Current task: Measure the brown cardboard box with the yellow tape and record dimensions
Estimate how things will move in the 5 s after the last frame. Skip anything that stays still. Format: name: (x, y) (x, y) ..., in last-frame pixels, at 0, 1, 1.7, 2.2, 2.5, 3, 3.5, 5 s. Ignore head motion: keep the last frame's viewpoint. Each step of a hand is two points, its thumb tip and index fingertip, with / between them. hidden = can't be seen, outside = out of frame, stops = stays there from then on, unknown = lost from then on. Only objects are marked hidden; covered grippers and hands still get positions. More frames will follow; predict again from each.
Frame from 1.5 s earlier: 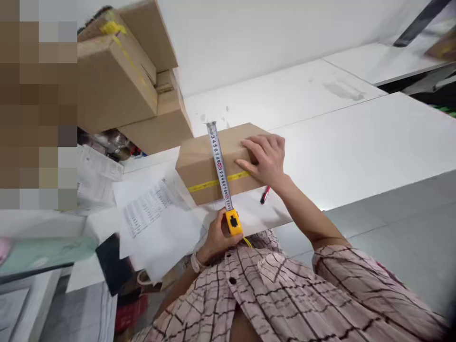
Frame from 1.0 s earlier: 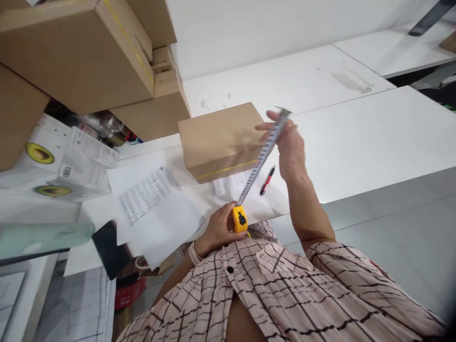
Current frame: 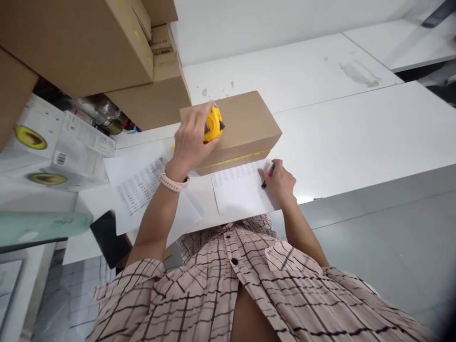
red and black pen: (269, 175) (242, 182) (245, 179) (245, 179) (246, 180) (246, 179) (249, 179) (280, 179)
left hand: (219, 135)/(214, 105) (240, 220)/(238, 196) (233, 209)/(240, 196) (233, 209)/(240, 197) (233, 209)/(239, 197) (233, 209)/(238, 196) (233, 208)/(238, 196) (244, 225)/(238, 199)
right hand: (262, 169)/(271, 163) (227, 178)/(229, 178) (230, 179)/(237, 184) (230, 179)/(237, 184) (231, 179)/(237, 184) (232, 178)/(238, 183) (233, 178)/(239, 183) (281, 176)/(276, 167)

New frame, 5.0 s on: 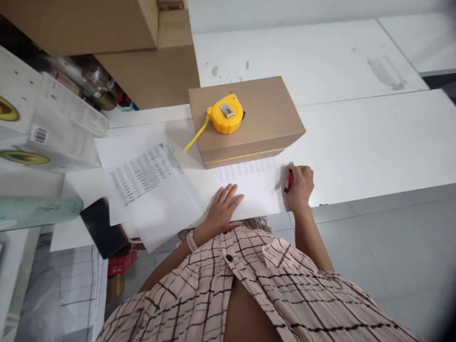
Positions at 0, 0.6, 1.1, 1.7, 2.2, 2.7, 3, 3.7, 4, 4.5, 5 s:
yellow tape measure: (227, 114) (237, 126) (253, 179) (159, 128) (160, 120) (169, 117) (168, 116) (261, 201) (254, 180) (270, 186) (199, 184)
red and black pen: (289, 181) (306, 185) stops
left hand: (247, 225)/(242, 197) (248, 141)/(235, 107) (259, 196)/(251, 156) (154, 127)/(152, 112) (155, 114)/(156, 113) (164, 108)/(169, 109) (164, 108)/(169, 110) (283, 219)/(274, 188) (276, 181)/(272, 171) (298, 187)/(284, 175) (214, 191)/(196, 172)
right hand: (290, 177)/(285, 167) (308, 172)/(301, 166) (285, 167)/(264, 161) (338, 76)/(335, 98) (285, 93)/(280, 103) (281, 94)/(274, 105) (282, 95)/(282, 109) (251, 56)/(250, 70) (240, 73)/(251, 86) (236, 78)/(251, 88) (315, 97)/(290, 104)

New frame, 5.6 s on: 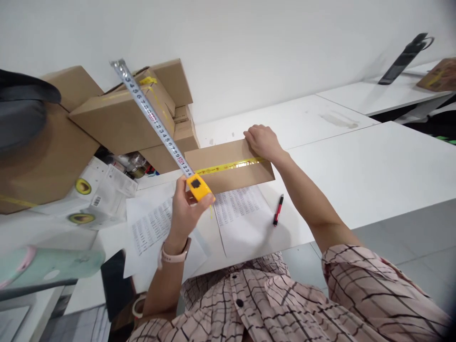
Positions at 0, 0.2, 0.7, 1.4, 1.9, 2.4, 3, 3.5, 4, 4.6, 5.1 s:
yellow tape measure: (199, 188) (231, 209) (252, 227) (264, 226) (256, 232) (240, 245) (251, 252) (250, 250) (235, 241) (210, 172) (208, 174)
small brown cardboard box with yellow tape stripe: (229, 166) (226, 161) (223, 165) (221, 166) (222, 165) (228, 184) (229, 173) stops
red and black pen: (278, 210) (278, 210) (278, 210) (278, 210) (278, 210) (278, 210) (278, 210) (278, 210) (278, 210) (282, 213) (260, 214)
left hand: (213, 193)/(199, 180) (241, 218)/(235, 197) (262, 237)/(255, 218) (279, 238)/(265, 219) (269, 247)/(253, 219) (251, 258)/(238, 232) (256, 265)/(250, 235) (258, 267)/(252, 235) (242, 254)/(222, 225) (219, 182)/(210, 165) (261, 262)/(255, 235)
right hand: (245, 131)/(246, 141) (240, 130)/(239, 138) (229, 131)/(237, 142) (226, 135)/(236, 140) (230, 125)/(236, 139) (244, 165)/(250, 164) (276, 170)/(259, 174) (288, 204)/(285, 207) (265, 216)/(266, 223) (284, 205)/(279, 201) (254, 208)/(255, 218)

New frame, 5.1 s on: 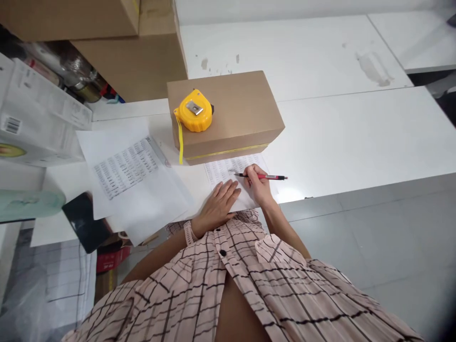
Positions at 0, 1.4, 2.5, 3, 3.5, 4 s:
red and black pen: (261, 176) (250, 174) (252, 172) stops
right hand: (248, 166)/(245, 176) (232, 171)/(241, 179) (234, 170)/(243, 177) stops

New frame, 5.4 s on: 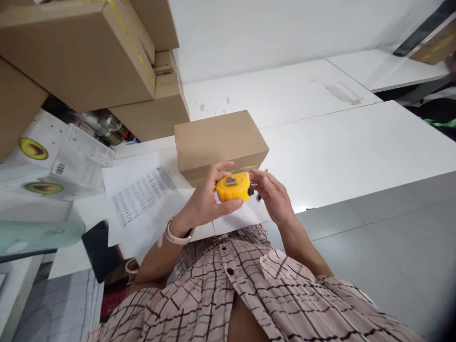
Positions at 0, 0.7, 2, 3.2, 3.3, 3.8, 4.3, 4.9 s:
yellow tape measure: (234, 187) (153, 151) (159, 146) (241, 189) (237, 189) (178, 188) (175, 155) (224, 194)
small brown cardboard box with yellow tape stripe: (219, 145) (219, 145) (219, 145) (219, 145) (219, 145) (219, 145) (214, 133) (210, 131)
left hand: (240, 201)/(231, 166) (149, 147)/(154, 141) (154, 144)/(160, 138) (249, 183)/(248, 179) (245, 189)/(244, 181) (184, 190)/(172, 176) (189, 157)/(173, 139) (233, 200)/(226, 183)
right hand: (263, 178)/(251, 174) (264, 116)/(272, 127) (253, 121)/(260, 130) (212, 114)/(220, 122) (215, 101)/(220, 113) (257, 142)/(250, 134) (233, 97)/(226, 103) (231, 102)/(215, 90)

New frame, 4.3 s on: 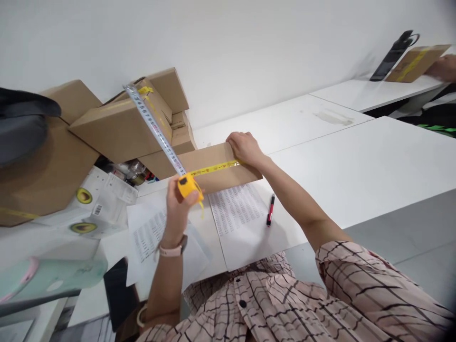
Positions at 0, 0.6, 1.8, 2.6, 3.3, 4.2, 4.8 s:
yellow tape measure: (189, 188) (234, 221) (235, 244) (241, 252) (200, 185) (203, 183) (203, 183)
small brown cardboard box with yellow tape stripe: (219, 167) (216, 166) (213, 174) (223, 179) stops
red and black pen: (270, 210) (270, 210) (270, 210) (270, 210) (270, 212) (258, 221) (261, 217)
left hand: (200, 190)/(187, 176) (241, 227)/(234, 210) (245, 258)/(233, 229) (248, 270)/(238, 231) (210, 194)/(192, 174) (261, 260)/(257, 237) (262, 263)/(258, 238)
right hand: (232, 139)/(227, 143) (231, 142)/(218, 135) (219, 157)/(222, 145) (272, 183)/(267, 197) (267, 206)/(271, 203) (243, 218)/(247, 221) (245, 216)/(254, 223)

